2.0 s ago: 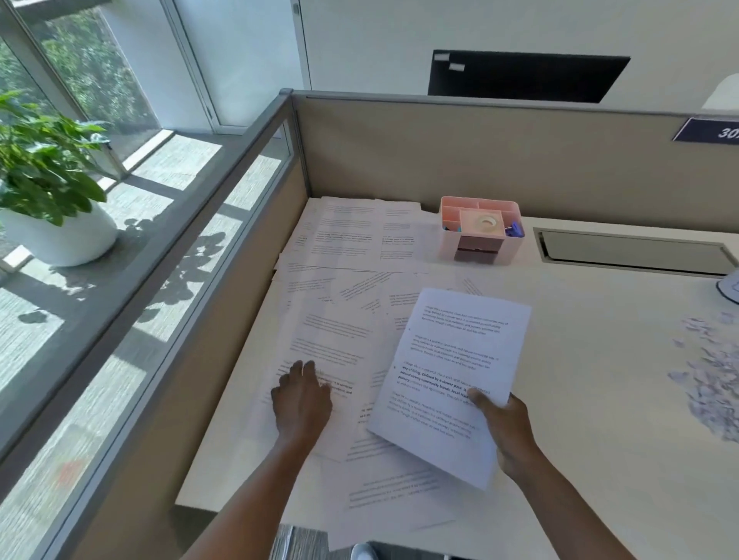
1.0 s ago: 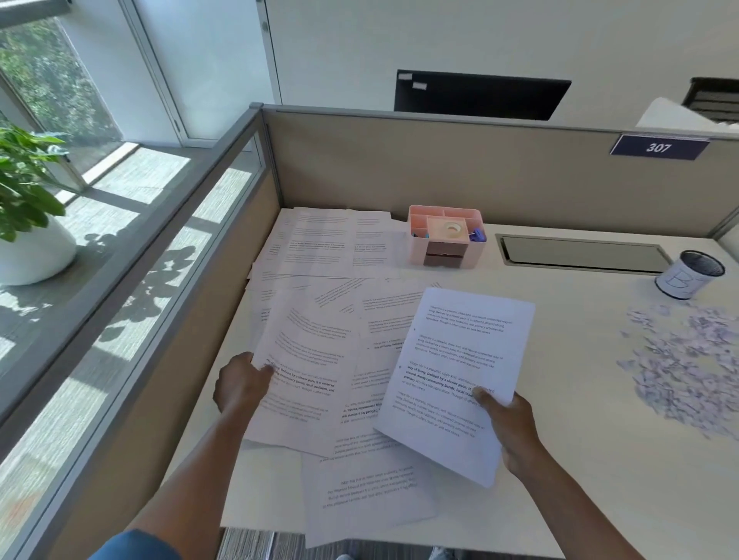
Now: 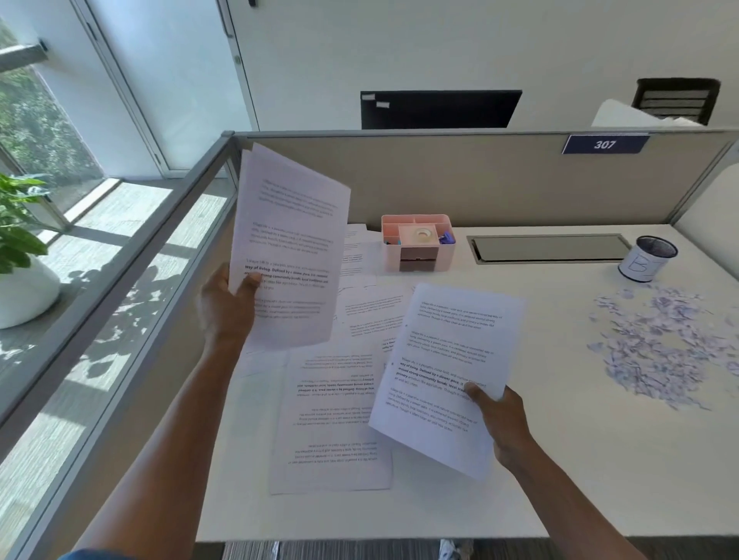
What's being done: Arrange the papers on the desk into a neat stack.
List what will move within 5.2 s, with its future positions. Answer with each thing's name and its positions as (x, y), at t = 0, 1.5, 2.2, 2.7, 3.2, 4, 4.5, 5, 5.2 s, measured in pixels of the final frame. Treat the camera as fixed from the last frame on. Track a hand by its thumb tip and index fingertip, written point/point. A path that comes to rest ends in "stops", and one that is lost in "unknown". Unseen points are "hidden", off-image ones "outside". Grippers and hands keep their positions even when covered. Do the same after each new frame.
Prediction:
stack of printed papers: (447, 372) (423, 340) (460, 347) (468, 348) (454, 347) (438, 380) (445, 377) (429, 378) (400, 381)
printed paper sheet: (289, 252) (423, 338) hidden hidden hidden hidden hidden hidden hidden
printed paper sheet: (333, 413) (333, 413) (333, 413) (333, 413) (333, 413) (335, 406) (316, 391) (323, 362) (357, 372)
left hand: (258, 270)/(253, 269) (376, 359)/(373, 331) (427, 353)/(428, 338) (429, 354)/(429, 345) (413, 344)/(411, 342) (328, 411)/(291, 386) (299, 394)/(291, 388) (312, 366)/(309, 356) (341, 368)/(335, 356)
right hand: (466, 384)/(468, 377) (456, 354)/(454, 342) (481, 369)/(487, 359) (484, 369)/(483, 365) (481, 361)/(480, 352) (466, 387)/(466, 377) (473, 387)/(473, 376) (443, 378)/(444, 370) (423, 376)/(423, 369)

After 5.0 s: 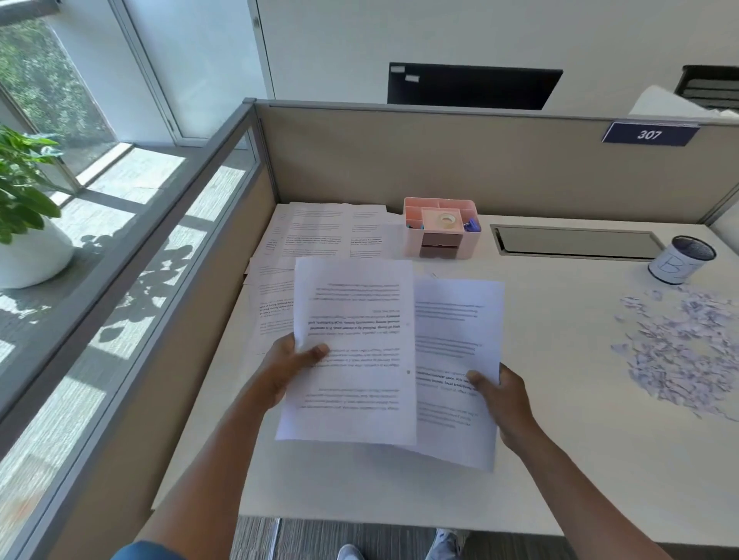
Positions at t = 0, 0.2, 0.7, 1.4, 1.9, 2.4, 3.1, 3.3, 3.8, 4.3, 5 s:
stack of printed papers: (450, 369) (421, 371) (416, 372) (486, 332) (506, 336) (476, 330) (330, 332) (308, 337) (306, 338) (334, 347) (344, 339)
printed paper sheet: (352, 350) (388, 363) (414, 371) hidden hidden hidden hidden hidden hidden hidden hidden
printed paper sheet: (404, 313) (404, 313) (404, 313) (404, 313) (404, 313) (404, 313) (404, 313) (400, 312) (392, 306) (390, 290) (344, 328)
left hand: (333, 350)/(328, 339) (362, 354)/(355, 341) (386, 366)/(379, 350) (459, 354)/(448, 341) (469, 354)/(458, 345) (449, 343)/(436, 340) (307, 342)/(304, 338) (284, 347)/(282, 344) (280, 347)/(280, 342) (314, 354)/(315, 348) (331, 355)/(328, 345)
right hand: (465, 371)/(467, 363) (446, 368)/(446, 360) (472, 353)/(446, 363) (519, 353)/(519, 342) (521, 362)/(524, 354) (500, 334)/(498, 324) (430, 340)/(452, 327) (419, 351)/(450, 325) (424, 333)/(427, 328) (418, 324)/(421, 314) (374, 353)/(373, 341)

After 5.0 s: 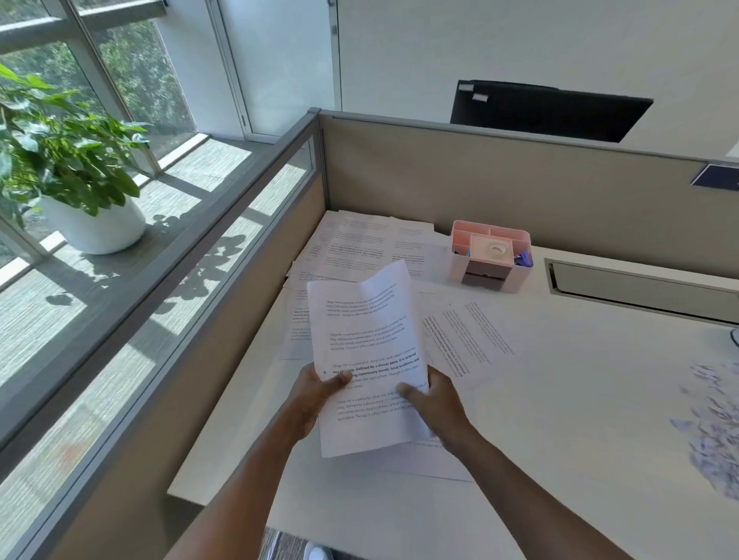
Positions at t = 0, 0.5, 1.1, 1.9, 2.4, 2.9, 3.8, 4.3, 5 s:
stack of printed papers: (369, 364) (340, 358) (318, 365) (314, 347) (316, 344) (334, 351) (364, 373) (367, 369) (353, 385)
printed paper sheet: (464, 341) (464, 341) (446, 345) (421, 335) (434, 329) (463, 348) (404, 361) (371, 365) hidden
left hand: (354, 378)/(353, 366) (322, 375)/(320, 364) (301, 379)/(301, 369) (297, 359)/(298, 348) (300, 355)/(301, 345) (319, 362)/(319, 353) (341, 370)/(344, 365) (343, 379)/(344, 370) (329, 400)/(330, 386)
right hand: (398, 383)/(399, 370) (434, 386)/(450, 381) (441, 397)/(451, 394) (442, 382)/(476, 351) (463, 376)/(494, 354) (486, 378)/(494, 375) (439, 372)/(435, 362) (411, 375)/(409, 366) (380, 388)/(379, 373)

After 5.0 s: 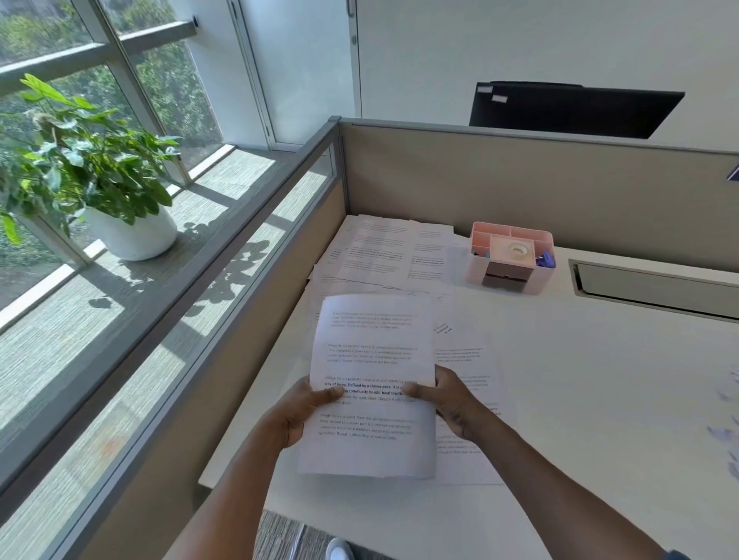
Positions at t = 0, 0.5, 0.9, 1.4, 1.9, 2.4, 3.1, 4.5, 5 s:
stack of printed papers: (372, 383) (370, 389) (351, 385) (352, 383) (363, 382) (397, 369) (473, 354) (523, 370) (561, 367)
printed paper sheet: (464, 404) (464, 404) (454, 408) (461, 403) (477, 345) (404, 363) hidden hidden hidden
printed paper sheet: (407, 314) (407, 314) (407, 314) (407, 314) (407, 314) (407, 314) (407, 314) (407, 314) (430, 342)
left hand: (349, 397)/(350, 385) (341, 400)/(342, 389) (326, 397)/(326, 386) (327, 396)/(326, 385) (340, 395)/(341, 384) (378, 373)/(376, 364) (442, 355)/(443, 340) (486, 382)/(483, 378) (453, 407)/(440, 385)
right hand: (398, 387)/(397, 372) (415, 383)/(420, 381) (475, 422)/(512, 401) (485, 413)/(498, 412) (500, 364)/(502, 357) (426, 376)/(430, 371) (547, 343)/(485, 348) (559, 403)/(556, 400) (590, 399)/(586, 396)

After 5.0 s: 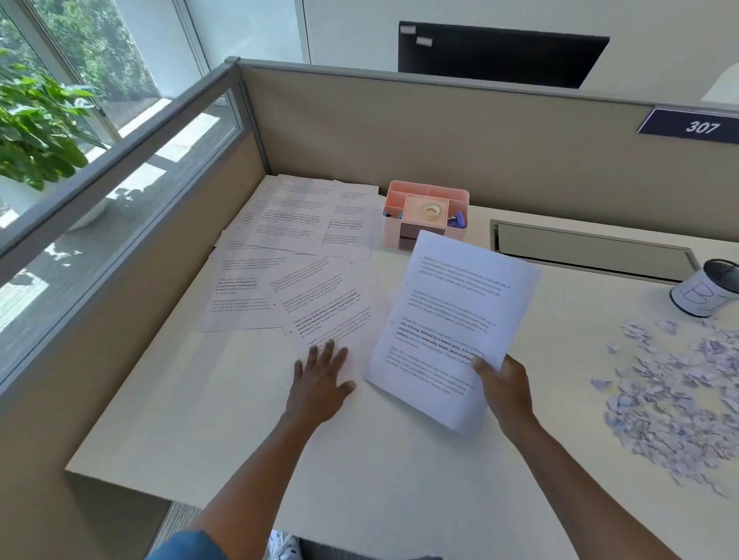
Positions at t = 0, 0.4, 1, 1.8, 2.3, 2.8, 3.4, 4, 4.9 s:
stack of printed papers: (453, 329) (455, 336) (464, 342) (460, 345) (455, 350) (472, 344) (478, 344) (456, 344) (404, 353)
printed paper sheet: (326, 309) (329, 323) (332, 326) (329, 325) (342, 343) (348, 343) (354, 331) (394, 323) (400, 352)
left hand: (348, 375)/(340, 353) (320, 365)/(297, 352) (318, 367)/(294, 356) (296, 369)/(272, 348) (306, 359)/(280, 357) (315, 367)/(282, 357) (331, 361)/(324, 350) (372, 362)/(360, 338) (374, 342)/(372, 328)
right hand: (476, 360)/(473, 357) (480, 365)/(476, 361) (490, 370)/(487, 363) (489, 371)/(486, 367) (485, 376)/(481, 375) (501, 371)/(495, 375) (503, 371)/(497, 371) (464, 356)/(460, 348) (473, 333)/(436, 342)

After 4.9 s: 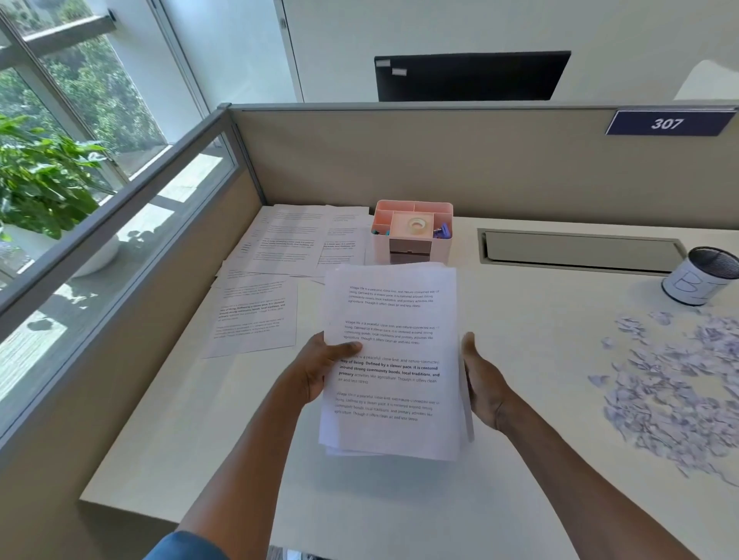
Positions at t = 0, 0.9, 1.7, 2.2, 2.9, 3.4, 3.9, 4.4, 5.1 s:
stack of printed papers: (395, 361) (408, 339) (394, 341) (361, 346) (260, 366) (209, 379) (215, 382) (219, 388) (233, 391)
printed paper sheet: (253, 314) (253, 314) (253, 314) (253, 314) (253, 314) (253, 314) (321, 352) (328, 357) (323, 343)
left hand: (364, 352)/(363, 340) (376, 356)/(374, 341) (357, 359)/(358, 350) (332, 358)/(334, 347) (228, 372)/(233, 364) (180, 387)/(183, 378) (187, 388)/(193, 381) (192, 395)/(196, 389) (216, 389)/(223, 382)
right hand: (459, 336)/(426, 349) (433, 363)/(435, 348) (412, 368)/(413, 353) (378, 367)/(382, 356) (307, 345)/(305, 344) (296, 363)/(300, 345) (326, 368)/(347, 361) (330, 383)/(344, 370) (317, 367)/(326, 359)

